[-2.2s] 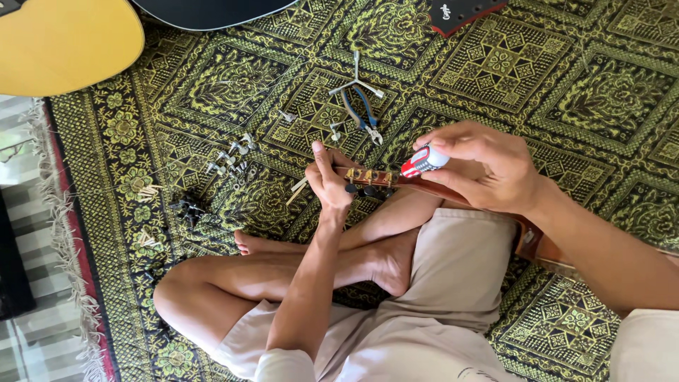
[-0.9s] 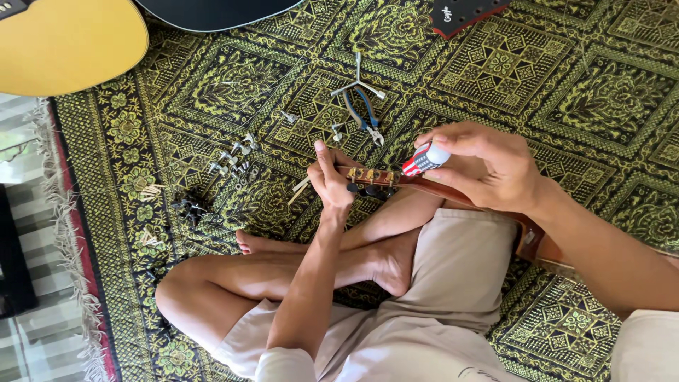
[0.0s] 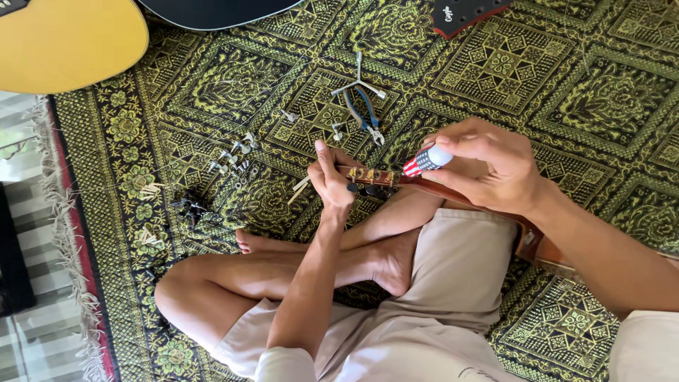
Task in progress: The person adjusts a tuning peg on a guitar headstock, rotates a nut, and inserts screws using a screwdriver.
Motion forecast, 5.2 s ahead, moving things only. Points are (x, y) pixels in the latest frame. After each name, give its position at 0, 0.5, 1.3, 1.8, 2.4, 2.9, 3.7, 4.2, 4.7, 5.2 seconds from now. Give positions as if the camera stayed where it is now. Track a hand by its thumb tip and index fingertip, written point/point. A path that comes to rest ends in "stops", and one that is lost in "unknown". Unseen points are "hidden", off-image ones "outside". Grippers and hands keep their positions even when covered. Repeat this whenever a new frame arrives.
stars-and-stripes screwdriver: (425, 160) (422, 162) (424, 162) (425, 163) (425, 162) (447, 163) (447, 149) (455, 142) (448, 152) (457, 220)
left hand: (318, 145)/(359, 169) (317, 145)/(360, 169) (318, 145)/(360, 169) (319, 145)/(360, 169) (318, 146)/(360, 170) (319, 146)/(361, 168) (200, 206)/(198, 204) (215, 221)/(214, 225) (241, 193)/(249, 201) (364, 219)/(359, 210)
right hand: (428, 173)/(437, 146) (424, 173)/(429, 148) (428, 174)/(438, 148) (429, 175)/(439, 150) (427, 173)/(439, 149) (450, 173)/(463, 138) (449, 156)/(459, 121) (457, 151)/(472, 112) (455, 165)/(474, 123) (485, 242)/(500, 207)

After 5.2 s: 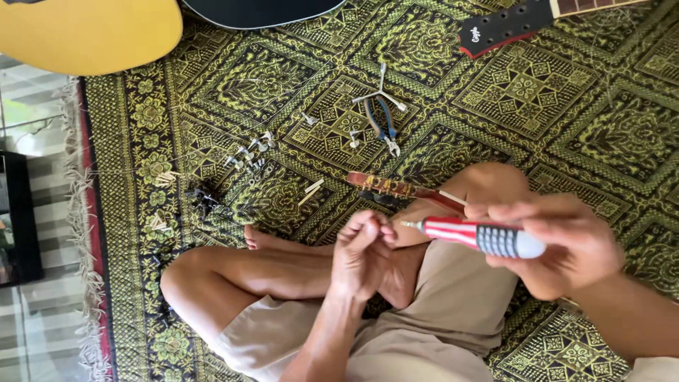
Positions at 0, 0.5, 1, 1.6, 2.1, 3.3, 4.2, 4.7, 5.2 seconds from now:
stars-and-stripes screwdriver: (472, 236) (466, 246) (469, 242) (478, 223) (484, 188) (433, 183) (423, 186) stops
small metal screw: hidden (397, 224) (397, 222) (406, 215) (415, 206) (398, 199) (395, 200) hidden hidden
left hand: (376, 226)/(372, 216) (392, 225)/(389, 213) (393, 225)/(391, 214) (401, 220)/(406, 211) (414, 213)/(415, 202) (368, 174)/(361, 187) stops
right hand: (498, 261)/(518, 227) (488, 272)/(521, 251) (491, 264)/(518, 238) (505, 241)/(528, 212) (508, 204)/(531, 161) (444, 192)/(455, 161) (434, 196)/(439, 169) (450, 192)/(438, 171) (435, 194)/(439, 183)

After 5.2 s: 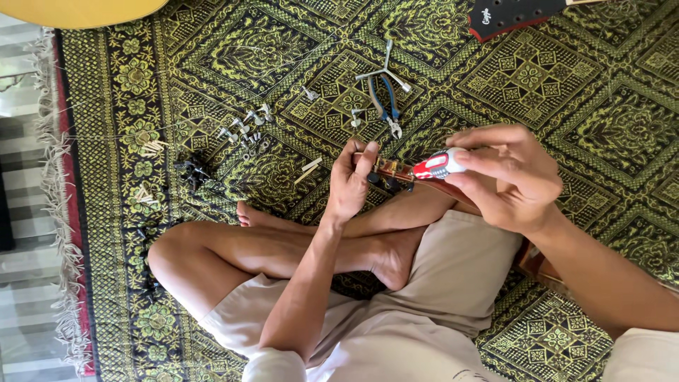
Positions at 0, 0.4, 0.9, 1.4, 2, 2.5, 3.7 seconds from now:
right hand: (451, 170)/(458, 158) (465, 165)/(466, 153) (468, 175)/(462, 163) (454, 177)/(454, 164) (461, 178)/(453, 166) (445, 182)/(460, 161) (445, 183)/(443, 166)

